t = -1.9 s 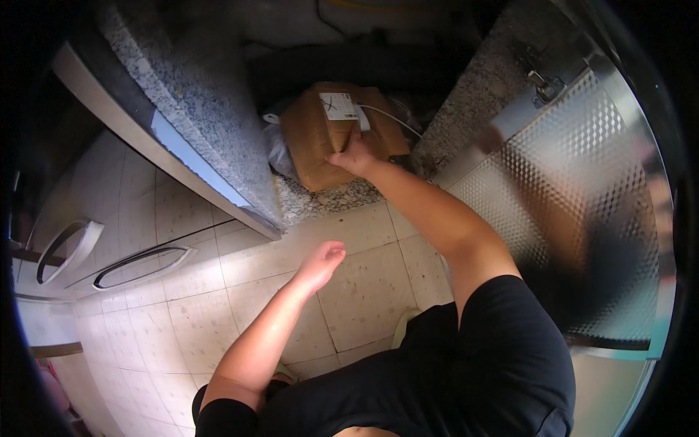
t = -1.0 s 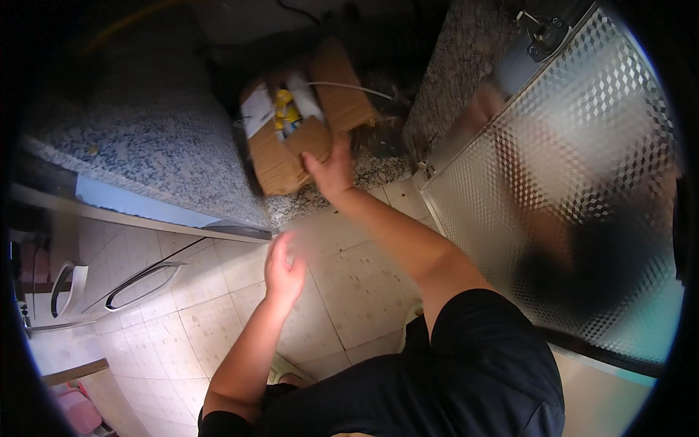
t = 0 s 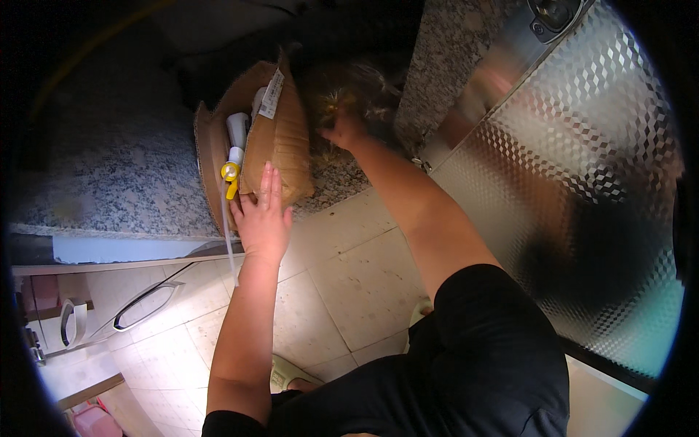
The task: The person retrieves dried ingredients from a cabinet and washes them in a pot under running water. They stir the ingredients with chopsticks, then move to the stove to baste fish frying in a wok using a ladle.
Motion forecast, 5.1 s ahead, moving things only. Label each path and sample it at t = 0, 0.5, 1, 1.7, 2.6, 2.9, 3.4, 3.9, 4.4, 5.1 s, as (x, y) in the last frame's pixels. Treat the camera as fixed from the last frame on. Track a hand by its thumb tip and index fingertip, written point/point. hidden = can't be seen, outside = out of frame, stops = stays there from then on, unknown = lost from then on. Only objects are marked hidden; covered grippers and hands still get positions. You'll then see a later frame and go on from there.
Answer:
cardboard box: (257, 142) (257, 143) (260, 145) (261, 146) (298, 145) (300, 130) (337, 99) (342, 91) stops
yellow plastic bag: (336, 107) (343, 123) (353, 124) (365, 169) stops
white plastic bag of dried vegetables: (213, 172) (213, 172) (213, 172) (213, 172) (213, 172) (213, 172) (213, 172) (250, 128) (252, 184) (283, 359)
left hand: (285, 211)/(271, 170) (282, 207)/(270, 168) (287, 208)/(272, 167) (286, 212)/(272, 170) (334, 260)/(330, 225) (301, 276)/(294, 258) (272, 338)/(265, 312) (251, 387)/(232, 352) (253, 372)/(239, 339) (282, 338)/(277, 322)
right hand: (324, 129)/(341, 106) (356, 98)/(362, 94) (388, 61)/(376, 63) (356, 84)/(372, 75) (310, 120)/(323, 120) (324, 70)/(326, 69) (309, 30)/(323, 17) (242, 149)/(268, 118) (250, 166)/(258, 150) (288, 342)/(265, 320)

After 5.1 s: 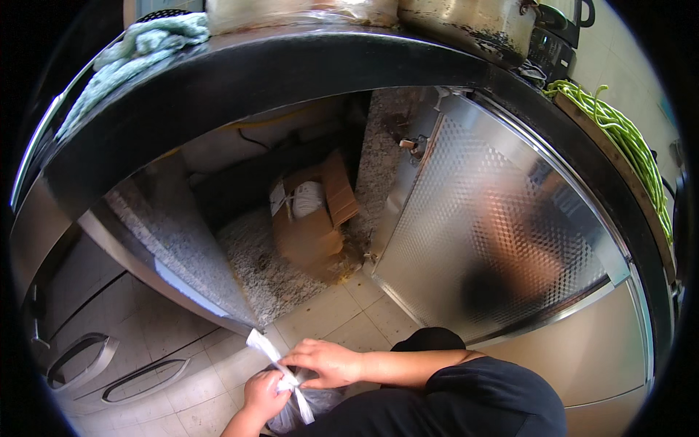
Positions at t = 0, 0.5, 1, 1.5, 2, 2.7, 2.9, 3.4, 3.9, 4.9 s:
white plastic bag of dried vegetables: (297, 399) (314, 392) outside outside outside (575, 245) (556, 220) (557, 80) (524, 80) (522, 97)
metal-lined cabinet door: (502, 224) (502, 224) (463, 251) (361, 289) (340, 225) stops
black blender lid: hidden hidden (635, 140) (635, 140) (635, 140) (641, 126) hidden outside outside (575, 11)
left hand: (290, 393)/(284, 381) (307, 420)/(300, 409) outside unknown
right hand: (302, 378)/(284, 362) (370, 360)/(361, 344) (519, 242)/(534, 197) (449, 241)/(431, 241) (643, 145)/(640, 150) (656, 123)/(656, 132) unknown

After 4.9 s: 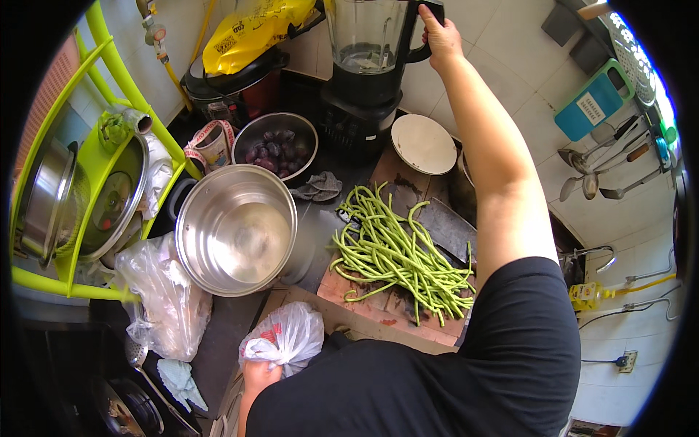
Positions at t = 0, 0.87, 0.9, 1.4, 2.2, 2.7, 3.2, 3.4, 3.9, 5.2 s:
white plastic bag of dried vegetables: (288, 336) (287, 327) (288, 326) (298, 332) (354, 368) (403, 401) (483, 381) (477, 384) (459, 406) (498, 351)
black blender lid: (421, 7) (449, 33) (450, 37) hidden hidden hidden hidden hidden hidden hidden
steel saucepan with black handle: (464, 180) (464, 180) (464, 180) (479, 175) (546, 282) (554, 299) (527, 296) stops
left hand: (277, 358)/(277, 352) (282, 344)/(286, 338) (282, 344)/(286, 338) (289, 351)/(288, 343) (337, 385)/(332, 376) (383, 424)/(381, 419) (466, 404)/(469, 398) (461, 411)/(464, 406) (452, 436)/(448, 436) (496, 356)/(499, 345)
right hand: (422, 10)/(428, 22) (448, 33)/(444, 44) (449, 42)/(448, 51) (506, 217)/(514, 214) (552, 319)/(550, 320) (551, 328)/(542, 331) (538, 317)/(536, 315) (539, 317)/(538, 313) (479, 304)/(477, 303) (509, 344)/(509, 340)

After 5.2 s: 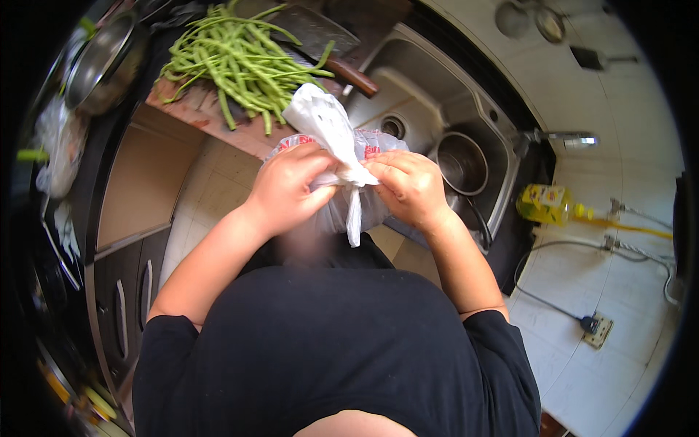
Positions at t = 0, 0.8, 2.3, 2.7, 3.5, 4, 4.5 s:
white plastic bag of dried vegetables: (341, 180) (388, 190) (382, 186) (380, 190) (384, 194) (396, 191) (412, 192)
left hand: (332, 187)/(336, 163) (384, 169)/(382, 165) (358, 156)/(352, 157) (364, 160)/(363, 152) (339, 175)/(349, 165) (346, 160)/(340, 153) (326, 157)/(333, 144)
right hand: (372, 180)/(365, 166) (387, 183)/(394, 174) (388, 191)/(396, 188) (382, 198)/(396, 194) (409, 208)/(417, 181) (451, 192)/(450, 189) (494, 199)/(487, 188)

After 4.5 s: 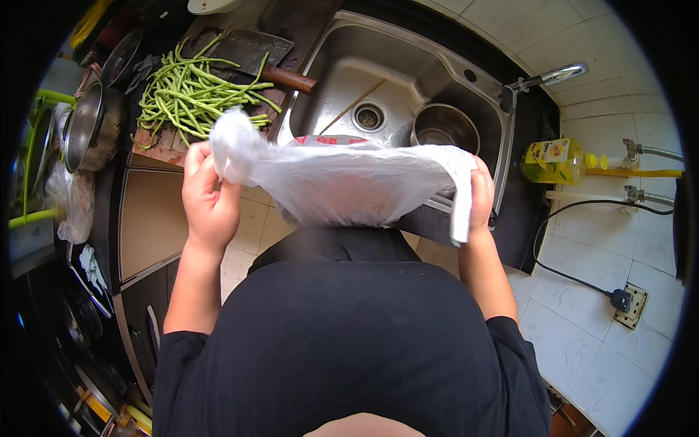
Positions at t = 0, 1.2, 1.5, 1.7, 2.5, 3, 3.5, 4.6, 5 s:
white plastic bag of dried vegetables: (344, 180) (330, 192) (312, 189) (308, 189) (302, 185) (298, 182) (296, 185) (323, 183) (319, 190)
handful of brown dried vegetables: hidden hidden hidden hidden hidden (323, 159) (328, 171) (470, 120) (420, 130)
left hand: (243, 170)/(245, 157) (258, 210)/(277, 190) (225, 182)/(253, 156) (225, 186)/(250, 158) (227, 182)/(251, 155) (224, 175)/(257, 148) (232, 172)/(257, 142) (221, 188)/(252, 162) (210, 205)/(239, 178)
right hand: (464, 166)/(453, 155) (368, 201)/(362, 178) (320, 217)/(291, 168) (321, 224)/(288, 174) (322, 212)/(289, 190) (322, 178)/(303, 146) (332, 189)/(303, 153) (468, 108)/(466, 102) (448, 122)/(450, 122)

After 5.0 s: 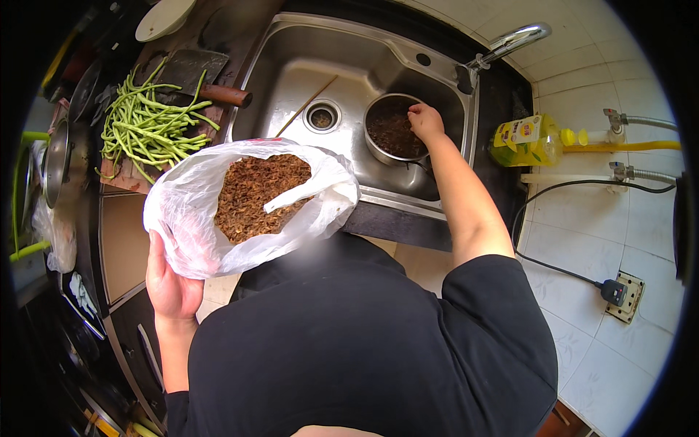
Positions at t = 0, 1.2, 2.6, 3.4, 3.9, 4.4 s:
white plastic bag of dried vegetables: (251, 205) hidden (225, 216) (221, 218) (223, 215) (230, 215)
steel saucepan with black handle: (396, 129) (390, 124) (305, 134) stops
right hand: (407, 112)/(411, 111) (365, 154)/(371, 151) (300, 213)/(263, 182) (281, 234)/(246, 208) (289, 213)/(257, 191) (302, 214)/(264, 175)

